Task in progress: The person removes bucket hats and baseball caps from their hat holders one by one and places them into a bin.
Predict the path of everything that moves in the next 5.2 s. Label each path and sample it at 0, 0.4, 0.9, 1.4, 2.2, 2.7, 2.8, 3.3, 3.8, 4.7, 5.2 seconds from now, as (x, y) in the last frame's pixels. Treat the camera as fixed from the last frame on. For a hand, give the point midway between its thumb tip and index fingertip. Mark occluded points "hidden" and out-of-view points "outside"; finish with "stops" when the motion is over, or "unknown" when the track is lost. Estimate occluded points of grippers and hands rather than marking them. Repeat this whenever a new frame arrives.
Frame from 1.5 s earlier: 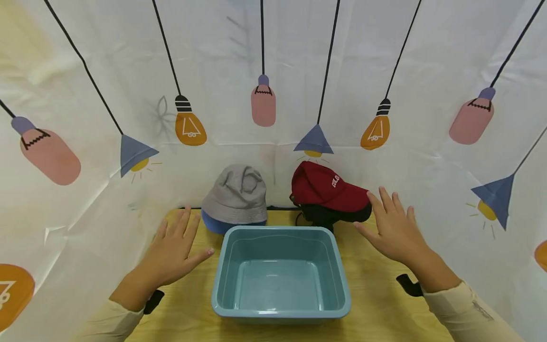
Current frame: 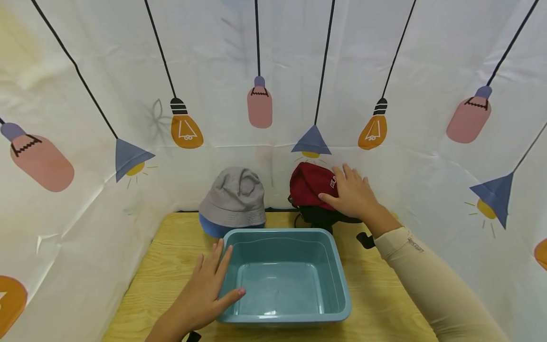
red baseball cap: (317, 186) (317, 186) (317, 185) (317, 186) (318, 180) (316, 171) (316, 170) (316, 174) (309, 191) (290, 233) (280, 258)
right hand: (329, 181) (324, 180) (321, 181) (321, 180) (320, 171) (317, 165) (318, 164) (322, 168) (317, 186) (293, 231) (277, 258)

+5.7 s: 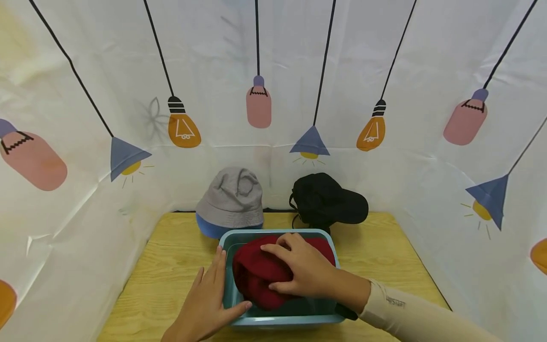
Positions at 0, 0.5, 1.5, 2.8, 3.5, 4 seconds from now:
red baseball cap: (272, 271) (269, 272) (266, 283) (269, 293) (270, 293) (276, 289)
right hand: (265, 271) (259, 269) (264, 281) (260, 297) (261, 295) (260, 275)

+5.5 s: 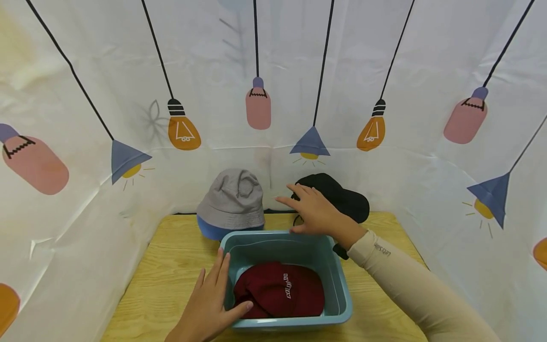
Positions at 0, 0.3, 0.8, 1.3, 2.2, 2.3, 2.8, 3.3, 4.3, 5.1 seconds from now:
black baseball cap: (331, 195) (331, 195) (331, 195) (331, 195) (321, 199) (321, 200) (320, 200) (320, 200) (318, 197) (318, 193)
right hand: (283, 217) (287, 207) (294, 194) (302, 188) (311, 186) (311, 187) (312, 188) (314, 185) (318, 175) (319, 167)

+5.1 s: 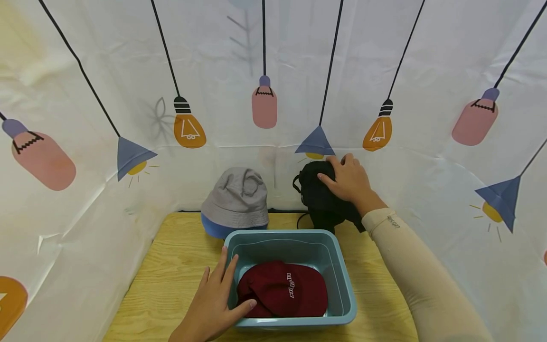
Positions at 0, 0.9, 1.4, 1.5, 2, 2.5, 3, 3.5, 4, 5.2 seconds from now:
black baseball cap: (326, 193) (324, 188) (321, 194) (319, 195) (313, 200) (305, 212) (297, 228) (289, 248) (285, 263) (279, 278)
right hand: (325, 166) (326, 162) (321, 169) (320, 170) (314, 179) (306, 191) (297, 207) (284, 227) (275, 244) (270, 267)

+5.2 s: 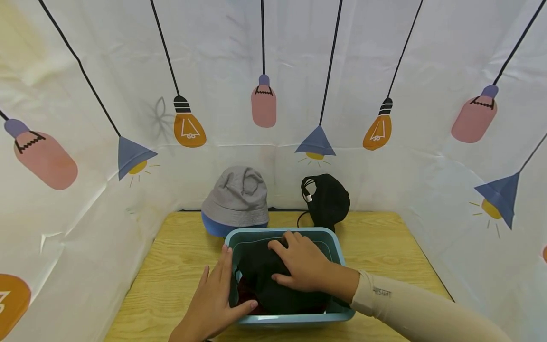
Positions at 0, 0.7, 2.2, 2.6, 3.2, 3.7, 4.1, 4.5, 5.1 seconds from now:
black baseball cap: (279, 276) (279, 281) (277, 288) stops
right hand: (270, 265) (272, 279) (263, 299) (261, 302) (260, 301) (260, 281) (258, 288) stops

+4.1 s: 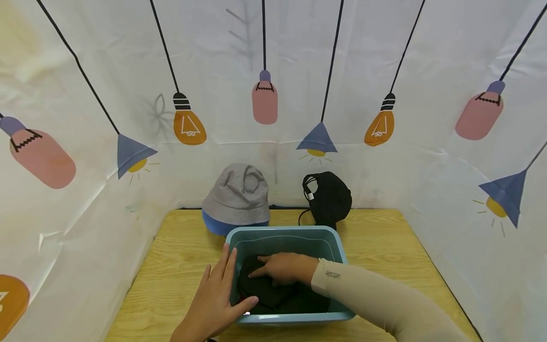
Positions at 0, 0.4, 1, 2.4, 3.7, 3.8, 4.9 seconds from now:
right hand: (259, 287) (258, 290) (259, 288) (280, 243) (320, 197) (321, 196) (334, 184)

